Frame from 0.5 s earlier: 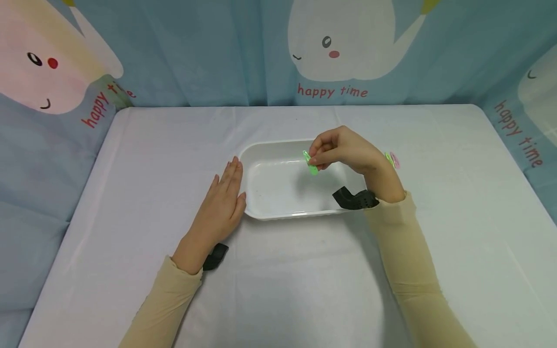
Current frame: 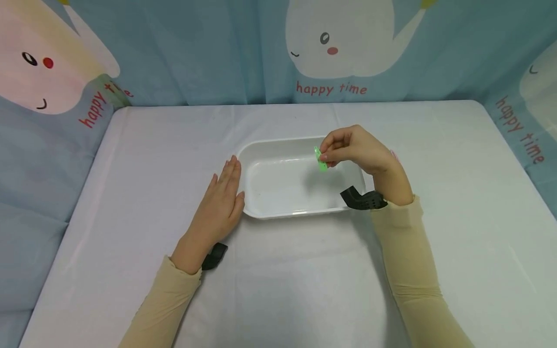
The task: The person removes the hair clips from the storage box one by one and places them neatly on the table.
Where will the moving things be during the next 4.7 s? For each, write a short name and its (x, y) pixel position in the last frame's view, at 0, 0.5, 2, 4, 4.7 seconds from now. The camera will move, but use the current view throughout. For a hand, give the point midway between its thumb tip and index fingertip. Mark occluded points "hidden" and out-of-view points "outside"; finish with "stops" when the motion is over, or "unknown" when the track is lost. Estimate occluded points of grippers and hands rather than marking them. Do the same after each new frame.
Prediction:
green hair clip: (321, 159) (329, 155) (375, 149) (403, 155) (403, 157)
right hand: (318, 157) (326, 153) (373, 143) (401, 149) (397, 153)

